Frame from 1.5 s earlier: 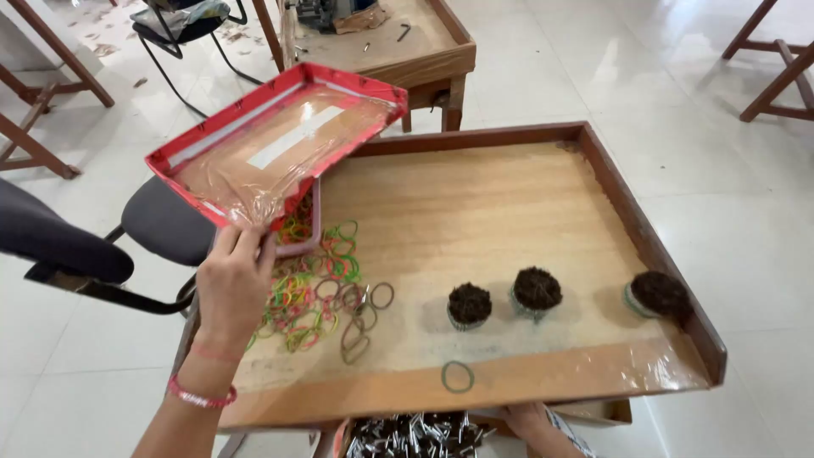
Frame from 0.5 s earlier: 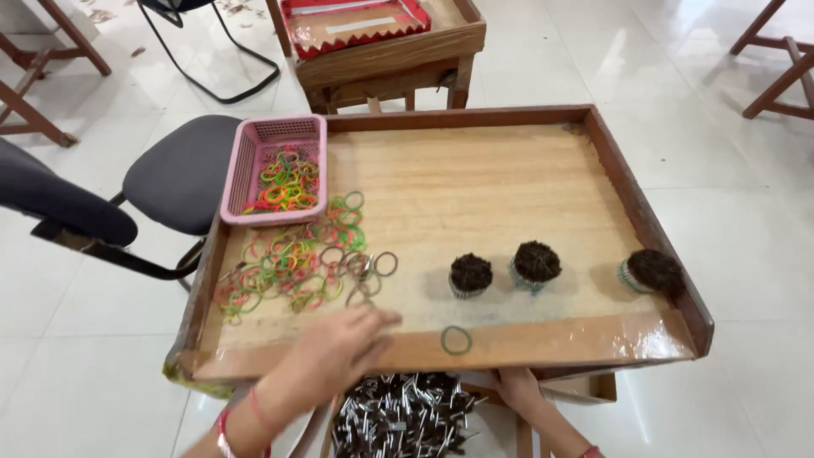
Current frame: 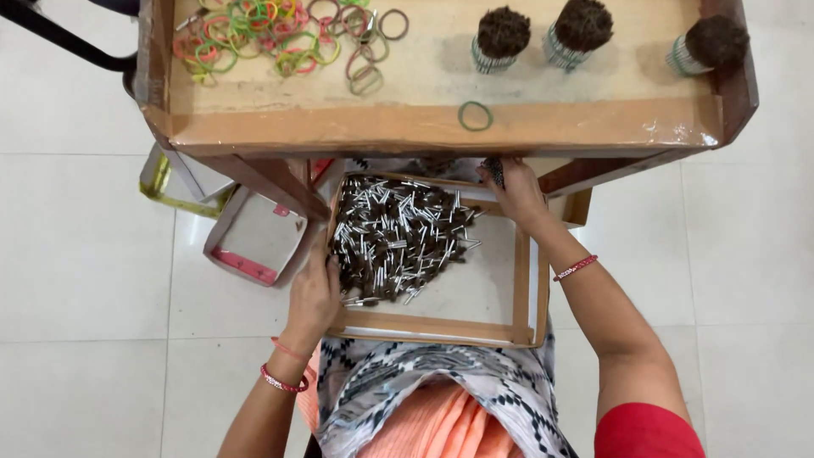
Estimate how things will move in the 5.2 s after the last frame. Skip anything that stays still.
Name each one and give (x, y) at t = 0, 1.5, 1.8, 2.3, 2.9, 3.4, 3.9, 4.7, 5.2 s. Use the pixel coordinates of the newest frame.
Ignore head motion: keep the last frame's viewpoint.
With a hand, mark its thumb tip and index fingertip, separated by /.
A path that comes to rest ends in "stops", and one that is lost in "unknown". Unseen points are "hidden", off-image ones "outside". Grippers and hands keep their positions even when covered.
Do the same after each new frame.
bunch of brush heads with silver ferrules: (493, 172) (441, 281) (441, 289) (442, 288) (454, 281) (453, 288) (446, 307) (452, 295) (460, 287)
left hand: (335, 260)/(321, 228) (416, 308)/(435, 290) (442, 317)/(449, 260) (375, 254)/(383, 240) (423, 292)/(422, 273) (416, 281)/(426, 262) (445, 333)/(462, 283) (431, 216)/(438, 200) (436, 314)/(456, 295)
right hand: (484, 175)/(491, 168) (434, 274)/(421, 275) (432, 286)/(424, 278) (434, 280)/(426, 280) (450, 271)/(440, 268) (442, 282)/(429, 279) (432, 307)/(423, 287) (442, 286)/(435, 286) (452, 277)/(440, 277)

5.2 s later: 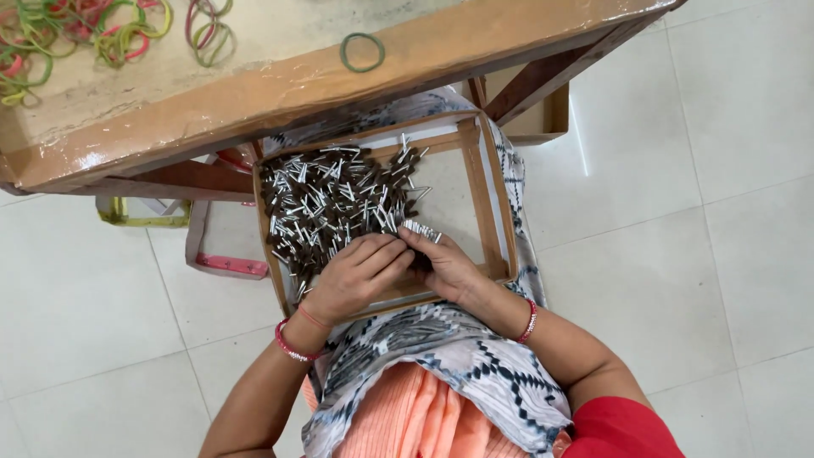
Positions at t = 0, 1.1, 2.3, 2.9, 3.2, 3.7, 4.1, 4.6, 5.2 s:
bunch of brush heads with silver ferrules: (418, 240) (410, 252) (419, 248) (421, 252) (424, 247) (435, 239) (430, 236) (435, 235) (422, 238)
left hand: (393, 276)/(407, 252) (387, 245)/(386, 234) (381, 205)/(383, 189) (416, 273)/(416, 218) (396, 181)/(390, 162) (406, 177)/(409, 154) (408, 262)/(419, 246) (395, 237)/(394, 224) (397, 228)/(394, 219)
right hand: (412, 231)/(401, 234) (396, 255)/(387, 244) (411, 232)/(398, 238) (406, 250)/(399, 237) (412, 243)/(402, 236) (426, 228)/(417, 227) (423, 226)/(412, 225) (423, 228)/(416, 221) (409, 238)/(402, 229)

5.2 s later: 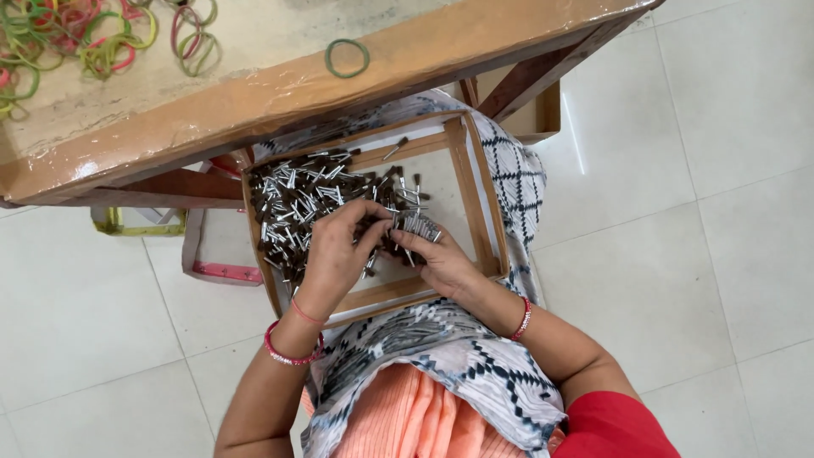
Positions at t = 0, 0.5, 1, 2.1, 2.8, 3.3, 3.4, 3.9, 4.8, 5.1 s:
bunch of brush heads with silver ferrules: (415, 234) (409, 235) (425, 217) (404, 252) (413, 230) (398, 252) (396, 247) (394, 242) (401, 240) (400, 236)
left hand: (387, 224)/(384, 216) (386, 236)/(393, 214) (419, 262)/(404, 242) (401, 280)/(403, 222) (382, 249)/(374, 238) (343, 235)/(341, 201) (311, 215)/(322, 189) (348, 255)/(356, 235) (337, 200)/(339, 189) (369, 264)/(381, 242)
right hand: (401, 234)/(395, 225) (392, 247)/(387, 233) (418, 208)/(407, 208) (393, 258)/(385, 241) (407, 227)/(401, 220) (387, 262)/(382, 255) (385, 254)/(382, 249) (386, 233)/(378, 237) (387, 240)/(386, 232) (391, 229)/(383, 231)

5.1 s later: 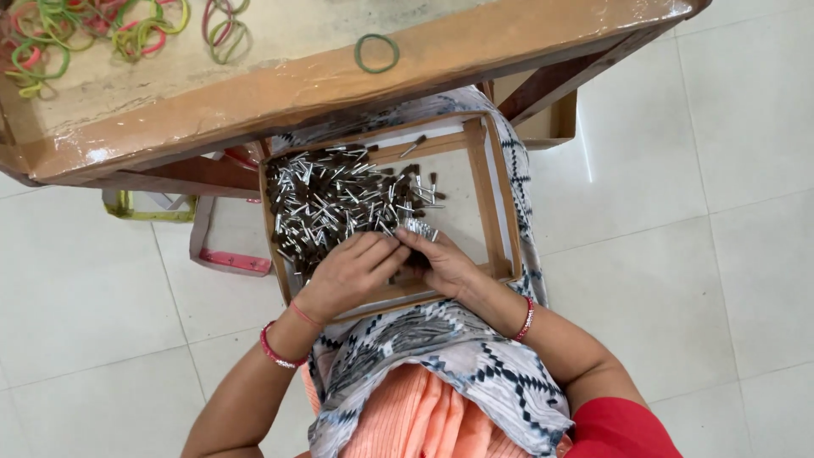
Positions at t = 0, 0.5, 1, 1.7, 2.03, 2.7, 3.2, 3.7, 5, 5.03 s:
bunch of brush heads with silver ferrules: (417, 239) (414, 239) (410, 245) (437, 221) (424, 230) (423, 260) (426, 237) (380, 238) (412, 228) (412, 230)
left hand: (387, 266)/(401, 245) (382, 245)/(381, 225) (388, 239)/(396, 217) (404, 253)/(396, 241) (403, 254)/(394, 243) (422, 287)/(432, 241) (304, 239)/(293, 231) (346, 254)/(339, 243) (332, 266)/(339, 251) (331, 266)/(338, 253)
right hand: (407, 231)/(398, 233) (401, 246)/(399, 227) (390, 262)/(390, 237) (429, 217)/(419, 210) (413, 234)/(410, 224) (409, 266)/(401, 243) (408, 240)/(407, 232) (369, 243)/(369, 229) (397, 234)/(397, 218) (397, 235)/(397, 218)

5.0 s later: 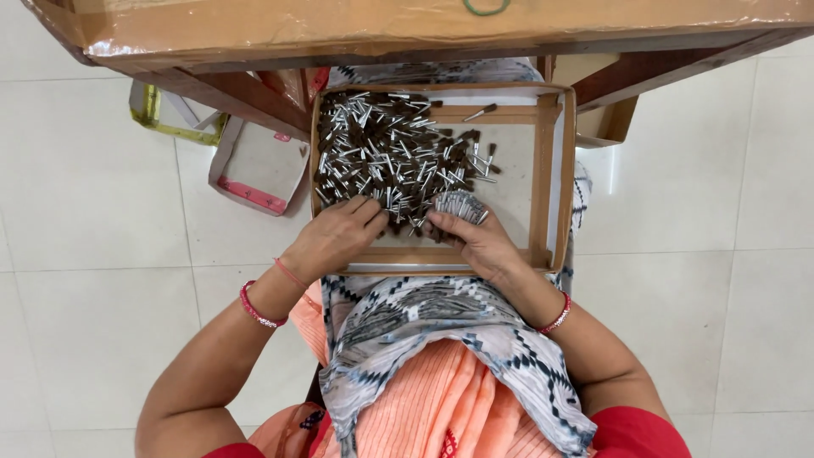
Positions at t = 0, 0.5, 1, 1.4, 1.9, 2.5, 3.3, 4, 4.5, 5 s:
bunch of brush heads with silver ferrules: (455, 214) (448, 223) (458, 211) (452, 218) (449, 235) (440, 218) (417, 222) (456, 213) (439, 222) (441, 218)
left hand: (366, 234)/(375, 222) (417, 264)/(439, 244) (436, 227)/(432, 214) (422, 225)/(425, 211) (444, 267)/(465, 208) (371, 204)/(368, 190) (366, 229)/(366, 212) (332, 208)/(351, 180) (370, 231)/(386, 212) (440, 254)/(440, 190)
right hand: (440, 216)/(441, 198) (435, 222)/(429, 215) (449, 209)/(442, 201) (437, 223)/(436, 205) (431, 243)/(427, 215) (422, 220)/(421, 204) (406, 219)/(400, 217) (436, 222)/(439, 205) (425, 225)/(422, 212) (429, 229)/(428, 204)

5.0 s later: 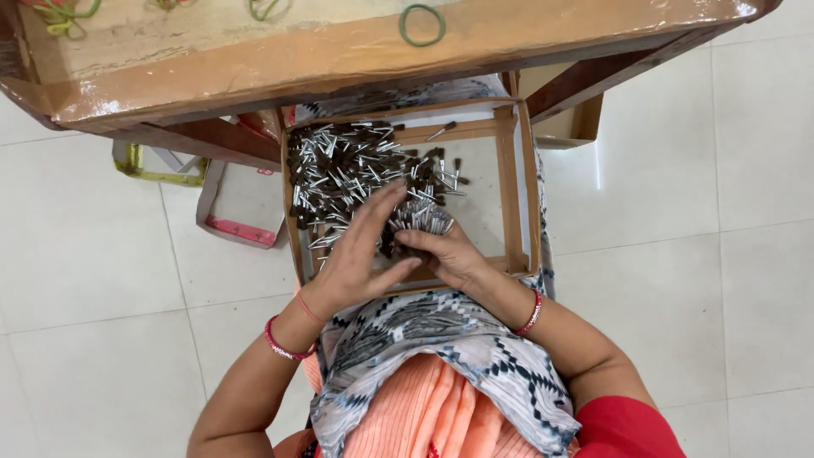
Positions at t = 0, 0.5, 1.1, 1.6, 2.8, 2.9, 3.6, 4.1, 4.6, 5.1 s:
bunch of brush heads with silver ferrules: (418, 226) (421, 228) (440, 205) (424, 228) (425, 227) (423, 228) (418, 233) (429, 217) (433, 223) (441, 211)
left hand: (415, 262)/(405, 201) (395, 203)/(401, 189) (412, 241)/(407, 223) (430, 263)/(426, 190) (318, 208)/(329, 182) (325, 202)/(332, 175) (347, 213)/(347, 200) (391, 246)/(402, 230) (403, 208)/(405, 189) (418, 215)/(419, 205)
right hand: (407, 238)/(404, 214) (406, 238)/(399, 217) (425, 209)/(420, 201) (410, 241)/(406, 216) (406, 241)/(405, 228) (405, 242)/(405, 227) (404, 236)/(400, 227) (414, 224)/(410, 214) (414, 241)/(411, 220) (426, 224)/(420, 205)

